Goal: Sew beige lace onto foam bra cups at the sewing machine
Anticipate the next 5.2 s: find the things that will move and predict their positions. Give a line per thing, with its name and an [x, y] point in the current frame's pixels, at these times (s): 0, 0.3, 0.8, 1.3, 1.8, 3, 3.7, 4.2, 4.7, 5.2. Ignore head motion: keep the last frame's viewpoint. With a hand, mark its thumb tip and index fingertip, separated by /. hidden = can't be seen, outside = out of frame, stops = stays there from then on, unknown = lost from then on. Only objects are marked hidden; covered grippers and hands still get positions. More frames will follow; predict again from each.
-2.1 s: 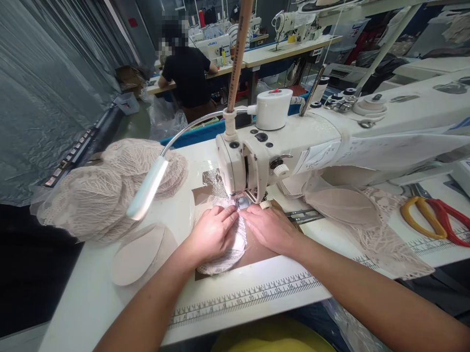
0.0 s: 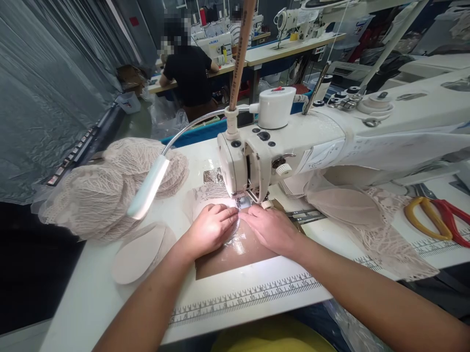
left hand: [235, 226]/[243, 218] [238, 223]/[244, 213] [235, 225]/[235, 226] [240, 224]/[244, 217] [237, 225]/[240, 217] [240, 227]/[243, 218] [223, 237]/[241, 224] [233, 217]/[234, 226] [227, 223]/[239, 221] [240, 222]/[237, 228]
right hand: [251, 220]/[240, 217] [252, 218]/[242, 213] [254, 225]/[241, 223] [259, 226]/[244, 223] [254, 218]/[244, 214] [253, 224]/[244, 224] [252, 216]/[243, 212] [245, 217]/[242, 214] stops

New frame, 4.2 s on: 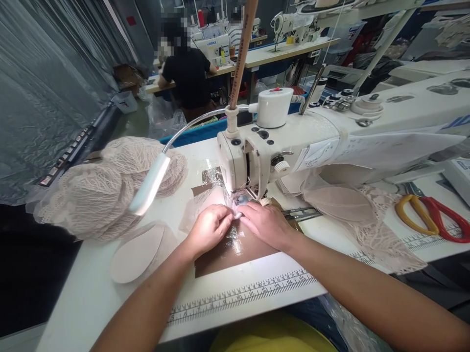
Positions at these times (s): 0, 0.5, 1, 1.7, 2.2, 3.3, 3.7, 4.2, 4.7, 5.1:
left hand: [232, 215]/[233, 224] [226, 221]/[237, 219] [239, 220]/[236, 226] [235, 217]/[235, 225] [235, 223]/[234, 224] [239, 227]/[244, 220] [238, 227]/[243, 221] [238, 223]/[240, 221] [238, 224]/[242, 220] [238, 224]/[242, 216]

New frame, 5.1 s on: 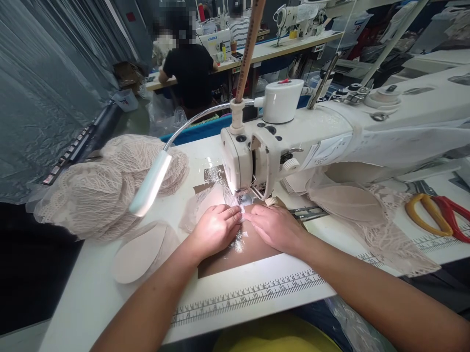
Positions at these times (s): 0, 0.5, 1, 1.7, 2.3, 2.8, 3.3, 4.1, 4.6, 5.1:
small foam bra cup with beige lace: [208, 204] [208, 203] [208, 196] [196, 199] [191, 207] [189, 207] [202, 231] [200, 251] stops
black metal thread snips: [308, 213] [308, 213] [308, 213] [308, 213] [308, 213] [308, 213] [293, 213] [280, 268] [244, 286] [235, 284]
left hand: [242, 224]/[246, 216] [242, 224]/[246, 214] [235, 214]/[240, 205] [222, 209]/[220, 196] [140, 262]/[129, 245] [194, 247]/[194, 219] [184, 256]/[192, 262] [260, 320]/[237, 284] [242, 338]/[236, 309] [241, 339]/[238, 311]
right hand: [253, 219]/[245, 218] [253, 219]/[245, 218] [252, 217]/[241, 214] [252, 218]/[241, 216] [255, 221]/[243, 218] [255, 222]/[245, 222] [321, 217]/[298, 216] [280, 279]/[262, 259] [241, 305]/[242, 295] [233, 293]/[237, 291]

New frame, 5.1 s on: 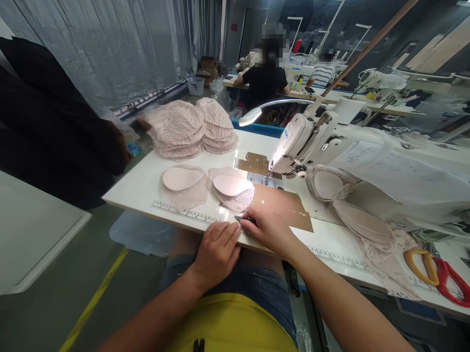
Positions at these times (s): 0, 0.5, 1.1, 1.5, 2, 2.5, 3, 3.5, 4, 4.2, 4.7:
small foam bra cup with beige lace: [232, 189] [232, 189] [254, 191] [250, 191] [250, 182] [249, 177] [246, 177] [246, 173] [245, 171] [245, 168] [240, 162]
black metal thread snips: [245, 220] [301, 217] [316, 215] [325, 213] stops
left hand: [238, 245]/[244, 228] [219, 229]/[235, 217] [262, 196]/[259, 197] [264, 199]/[270, 191] [264, 192]/[269, 183] [261, 187]/[268, 180] [264, 192]/[270, 187] [265, 188]/[270, 183] [264, 188]/[271, 186] [263, 185]/[270, 182] [256, 175]/[260, 171]
right hand: [244, 220]/[245, 223] [300, 217]/[297, 213] [295, 199]/[283, 198] [278, 199]/[269, 197] [278, 196]/[268, 193] [280, 194]/[269, 191] [279, 195]/[268, 190] [280, 193]/[270, 188] [279, 194]/[269, 188] [279, 196]/[268, 188] [280, 191]/[269, 187]

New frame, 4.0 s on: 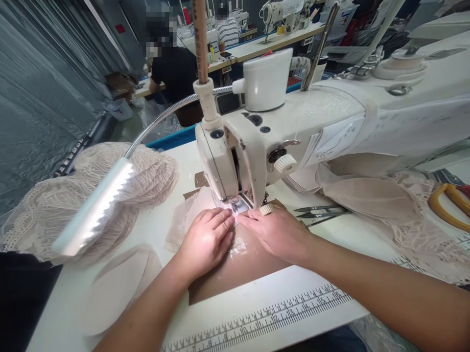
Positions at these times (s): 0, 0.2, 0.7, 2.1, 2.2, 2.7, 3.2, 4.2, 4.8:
small foam bra cup with beige lace: [200, 215] [197, 211] [188, 204] [178, 208] stops
oval foam bra cup with beige lace: [118, 290] [118, 290] [118, 290] [239, 263] [240, 265] [241, 266] [237, 258] [232, 254] [221, 251]
left hand: [233, 233]/[239, 220] [228, 227]/[236, 213] [215, 215]/[217, 203] [235, 260]/[231, 244] [237, 248]/[223, 244] [242, 249]/[241, 229] [221, 231]/[218, 233] [236, 240]/[234, 213] [230, 238]/[237, 224]
right hand: [256, 224]/[240, 219] [256, 225]/[239, 221] [253, 224]/[238, 222] [257, 258]/[263, 262] [258, 256]/[259, 262] [250, 244]/[252, 246] [247, 239]/[244, 232] [244, 230]/[243, 222] [255, 219]/[245, 222]

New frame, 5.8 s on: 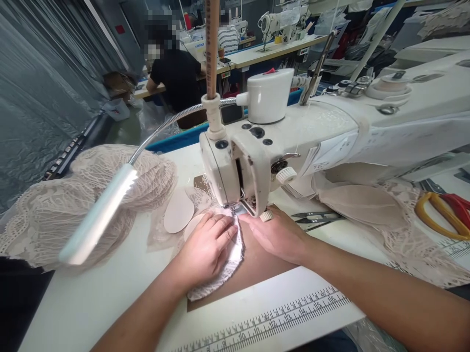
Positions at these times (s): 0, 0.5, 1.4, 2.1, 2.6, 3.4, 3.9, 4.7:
oval foam bra cup with beige lace: [214, 252] [215, 250] [210, 235] [205, 228] stops
left hand: [226, 243]/[241, 228] [227, 242]/[239, 224] [226, 233]/[234, 221] [228, 245]/[236, 227] [232, 244]/[237, 225] [233, 245]/[236, 221] [232, 246]/[236, 224] [230, 252]/[241, 241]
right hand: [254, 222]/[241, 220] [252, 228]/[237, 224] [251, 230]/[238, 225] [252, 231]/[236, 227] [254, 227]/[239, 222] [256, 237]/[243, 235] [255, 241]/[239, 238] [256, 241]/[241, 241]

